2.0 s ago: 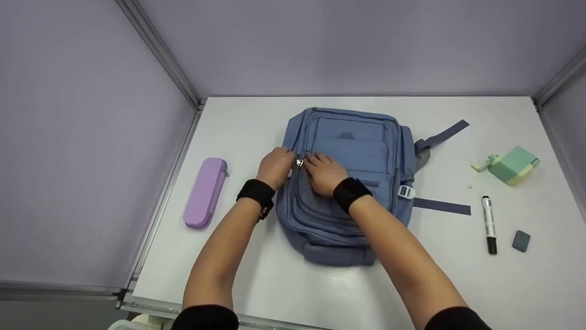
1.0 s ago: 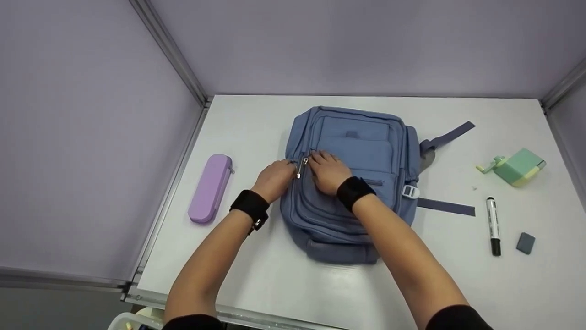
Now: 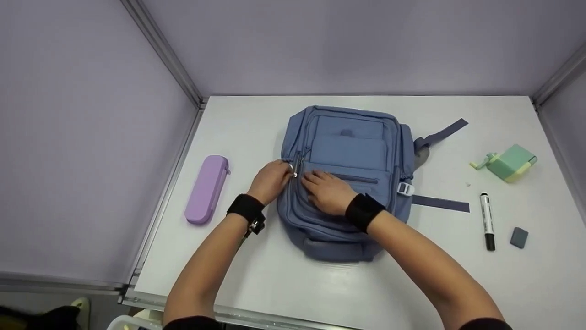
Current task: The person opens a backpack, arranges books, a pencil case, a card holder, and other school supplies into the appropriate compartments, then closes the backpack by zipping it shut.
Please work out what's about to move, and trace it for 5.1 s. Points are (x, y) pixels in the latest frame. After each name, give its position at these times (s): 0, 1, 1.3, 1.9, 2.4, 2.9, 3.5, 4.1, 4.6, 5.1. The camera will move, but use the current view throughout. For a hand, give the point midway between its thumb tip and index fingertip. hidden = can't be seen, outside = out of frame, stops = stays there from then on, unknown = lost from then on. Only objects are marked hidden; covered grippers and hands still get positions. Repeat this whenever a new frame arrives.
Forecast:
left hand: (293, 173) (289, 185) (288, 193) (288, 198) (289, 198) (288, 199) (289, 201) (303, 217) stops
right hand: (306, 186) (306, 189) (306, 189) (306, 188) (330, 205) (339, 213) (340, 207) (340, 205) (345, 213) (357, 226)

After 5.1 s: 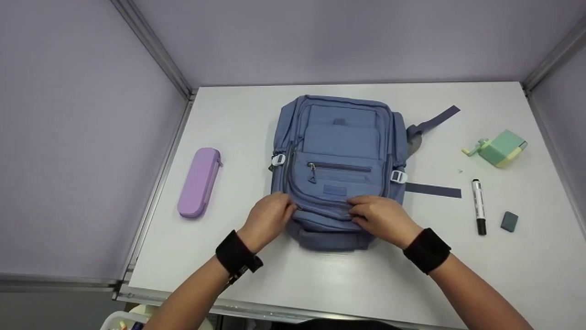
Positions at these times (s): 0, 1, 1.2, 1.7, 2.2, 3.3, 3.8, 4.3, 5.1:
left hand: (294, 206) (326, 209) (326, 209) (326, 213) (319, 204) (321, 208) (338, 208) (351, 210) (351, 211)
right hand: (351, 215) (351, 206) (351, 208) (333, 215) (332, 212) (364, 211) (362, 212) (364, 212) (387, 208)

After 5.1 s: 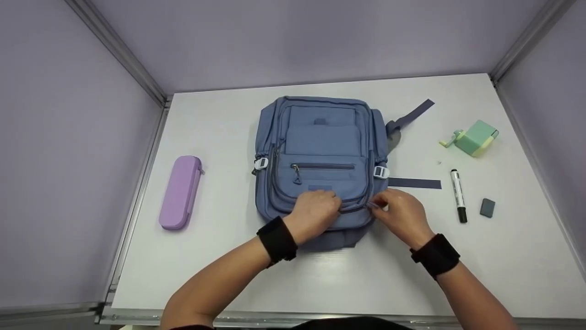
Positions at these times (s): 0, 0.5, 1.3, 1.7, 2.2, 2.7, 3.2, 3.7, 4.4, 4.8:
left hand: (337, 210) (335, 211) (349, 206) (348, 204) (347, 204) (349, 199) (349, 198) (349, 200) stops
right hand: (372, 204) (373, 205) (374, 201) (377, 189) (377, 180) (379, 178) (379, 176) (380, 167) (378, 146) (377, 151)

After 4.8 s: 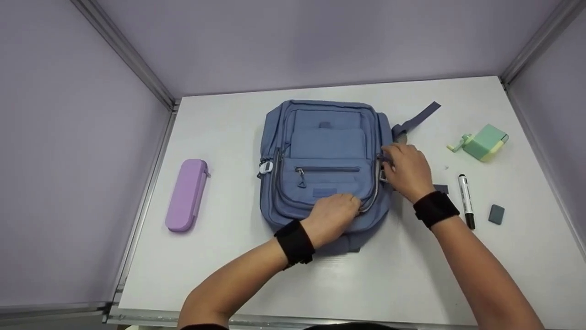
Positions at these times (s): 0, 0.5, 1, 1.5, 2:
left hand: (353, 208) (356, 202) (310, 189) (304, 157) (306, 142)
right hand: (383, 156) (362, 186) (363, 178) (371, 157) (370, 146)

